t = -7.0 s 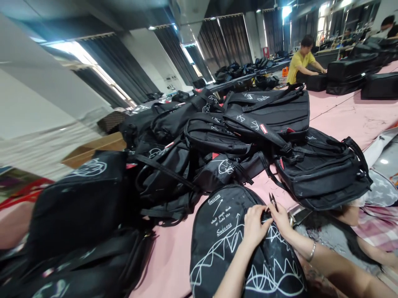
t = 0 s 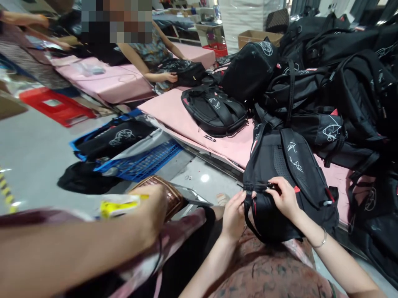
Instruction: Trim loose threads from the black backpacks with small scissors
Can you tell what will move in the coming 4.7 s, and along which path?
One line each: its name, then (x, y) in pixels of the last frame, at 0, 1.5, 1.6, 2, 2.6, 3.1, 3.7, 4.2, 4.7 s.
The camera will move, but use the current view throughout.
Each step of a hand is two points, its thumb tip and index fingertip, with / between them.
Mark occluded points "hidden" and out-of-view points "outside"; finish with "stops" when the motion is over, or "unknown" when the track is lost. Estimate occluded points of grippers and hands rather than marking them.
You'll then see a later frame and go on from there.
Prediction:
small thread scissors: (269, 185) (262, 191) (263, 196) (276, 194) (274, 199) (278, 201) (284, 190) (279, 199) (285, 184)
right hand: (270, 188)/(269, 184) (260, 196)/(263, 199) (263, 200)/(265, 203) (276, 198)/(274, 190) (274, 201)/(273, 200) (278, 202)/(277, 200) (274, 192)/(281, 197) (281, 201)/(278, 198) (283, 188)/(283, 182)

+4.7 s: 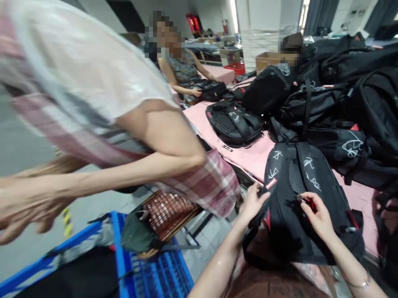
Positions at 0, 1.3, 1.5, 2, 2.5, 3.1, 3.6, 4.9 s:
black backpack with white doodles: (308, 203) (299, 203) stops
small thread scissors: (303, 199) (277, 178) (274, 178) (272, 183) (275, 184) (275, 186) (285, 181) (278, 178)
right hand: (302, 205)/(301, 198) (279, 179)/(276, 178) (276, 181)/(273, 180) (274, 184)/(271, 184) (279, 186)/(276, 184) (277, 187)/(274, 187) (284, 183)/(283, 180) (278, 181)/(278, 180)

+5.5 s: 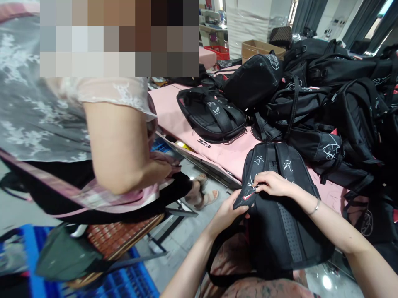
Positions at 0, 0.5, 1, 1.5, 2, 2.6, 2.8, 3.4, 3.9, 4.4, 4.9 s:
black backpack with white doodles: (285, 210) (285, 211) (286, 212) (289, 212) (289, 213) (282, 208) (280, 211) (287, 204) (298, 207) (292, 206) (287, 204)
small thread scissors: (254, 188) (255, 189) (268, 201) (273, 204) (274, 206) (334, 231) (326, 242) (315, 243) (327, 246) (323, 231) (302, 233)
left hand: (250, 206)/(250, 193) (252, 206)/(250, 192) (256, 208)/(257, 193) (269, 209)/(264, 192) (266, 207)/(262, 195) (259, 212)/(253, 206) (257, 196)/(249, 187) (315, 214)/(303, 218) (321, 218)/(309, 222) (315, 215)/(309, 213) (312, 210)/(301, 206)
right hand: (255, 191)/(255, 189) (255, 190)/(256, 189) (273, 204)/(269, 198) (277, 209)/(275, 201) (281, 212)/(277, 208) (334, 238)/(330, 226) (327, 235)/(322, 229) (315, 237)/(310, 233) (330, 243)/(322, 235) (315, 231)/(316, 221) (313, 232)/(307, 232)

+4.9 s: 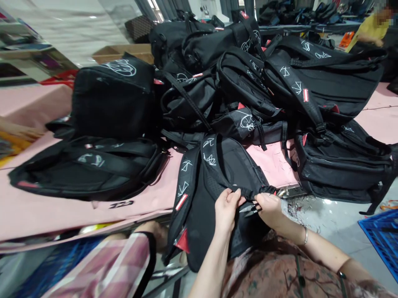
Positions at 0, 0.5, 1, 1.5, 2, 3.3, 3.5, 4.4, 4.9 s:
small thread scissors: (251, 209) (265, 191) (255, 188) (260, 181) (256, 195) (251, 194) (251, 195) (259, 204) (260, 197)
left hand: (241, 190)/(237, 191) (239, 192)/(236, 192) (240, 192)/(238, 193) (239, 194)/(238, 189) (240, 193)/(239, 185) (240, 197)/(240, 187) (240, 197)/(240, 188) (235, 194)/(234, 200) (245, 203)/(245, 209)
right hand: (259, 202)/(255, 205) (265, 190)/(258, 187) (257, 189)/(255, 192) (262, 186)/(261, 180) (254, 198)/(254, 196) (255, 193)/(253, 191) (255, 193)/(252, 191) (251, 210)/(250, 207) (255, 205)/(255, 202)

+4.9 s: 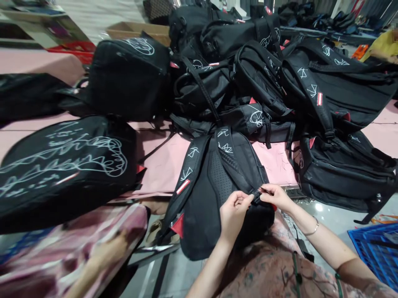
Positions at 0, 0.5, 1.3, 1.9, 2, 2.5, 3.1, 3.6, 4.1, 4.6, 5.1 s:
black backpack with white doodles: (224, 193) (223, 192) (223, 192) (221, 197) (218, 197) (219, 199) (219, 197) (219, 196) (222, 196) (222, 198) (221, 201)
small thread scissors: (264, 191) (262, 192) (273, 193) (269, 188) (261, 191) (272, 201) (238, 206) (243, 199) (251, 185) (287, 176) (258, 212)
left hand: (250, 195)/(249, 201) (238, 197)/(239, 201) (240, 182)/(236, 191) (264, 220)/(275, 217) (249, 219)/(258, 212) (206, 209)/(211, 208) (232, 212)/(236, 220) (227, 213)/(232, 215) (238, 215)/(238, 209) (163, 222)/(167, 216) (163, 243)/(161, 239)
right hand: (259, 198)/(259, 195) (257, 198)/(257, 197) (270, 195)/(267, 191) (257, 193)/(266, 199) (252, 197)/(261, 201) (271, 207)/(274, 207) (241, 207)/(237, 205) (248, 199)/(243, 197) (240, 191)/(249, 195) (278, 178)/(284, 168) (257, 214)/(254, 201)

